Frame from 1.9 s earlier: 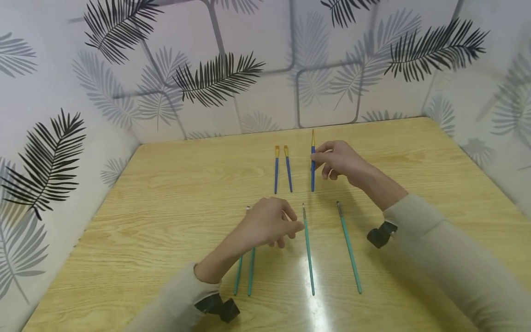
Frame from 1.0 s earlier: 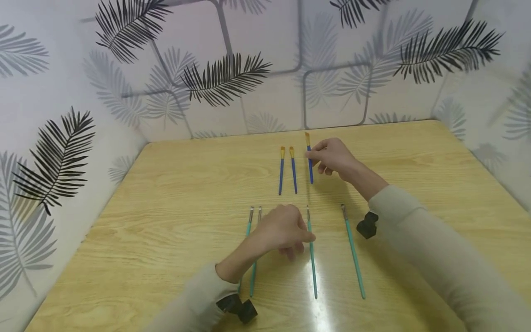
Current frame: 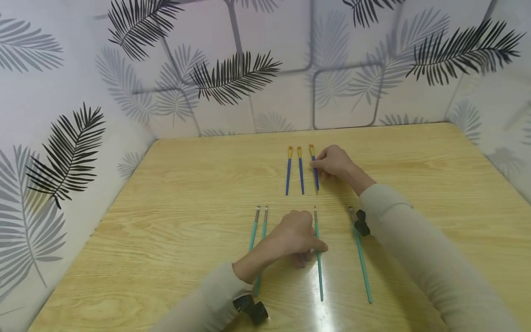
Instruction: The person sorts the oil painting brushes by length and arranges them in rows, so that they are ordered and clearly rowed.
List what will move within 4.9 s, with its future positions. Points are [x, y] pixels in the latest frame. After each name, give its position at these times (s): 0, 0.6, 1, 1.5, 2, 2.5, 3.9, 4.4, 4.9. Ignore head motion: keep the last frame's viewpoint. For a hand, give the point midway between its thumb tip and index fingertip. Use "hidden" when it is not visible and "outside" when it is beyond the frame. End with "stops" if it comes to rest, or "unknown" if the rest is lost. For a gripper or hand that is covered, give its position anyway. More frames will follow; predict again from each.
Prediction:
long teal fine-tipped paintbrush: [319, 254] [316, 253] [315, 252] [316, 252] [315, 253] [316, 246] [315, 242] [313, 239] [297, 231]
left hand: [316, 245] [315, 245] [315, 244] [314, 244] [313, 245] [315, 230] [317, 217] [313, 215] [299, 213]
right hand: [311, 165] [310, 170] [314, 164] [313, 162] [318, 164] [328, 165] [345, 193] [349, 204] [351, 220]

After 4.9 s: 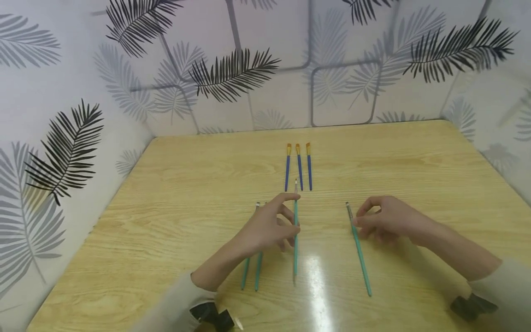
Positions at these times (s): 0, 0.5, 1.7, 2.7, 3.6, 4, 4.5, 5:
long teal fine-tipped paintbrush: [296, 227] [272, 220] [242, 228] [240, 239] stops
long teal flat-tipped paintbrush: [358, 249] [358, 249] [357, 247] [346, 248] [318, 242] [306, 235] [294, 229] [289, 233]
left hand: [298, 209] [277, 204] [250, 212] [248, 222] [247, 227] stops
right hand: [349, 215] [348, 219] [346, 231] [339, 234] [315, 229] [304, 224] [297, 218] [289, 221]

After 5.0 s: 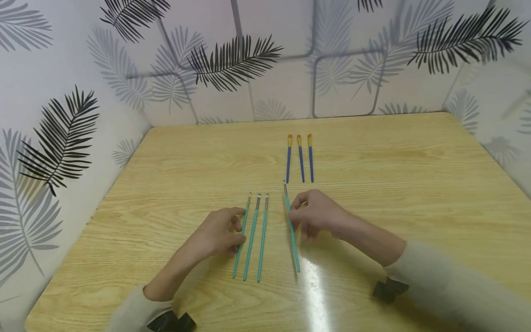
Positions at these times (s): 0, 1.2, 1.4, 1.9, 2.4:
long teal flat-tipped paintbrush: [291, 226] [281, 229] [281, 228] [283, 234] [280, 236]
right hand: [291, 214] [284, 223] [282, 223] [282, 223] [278, 226]

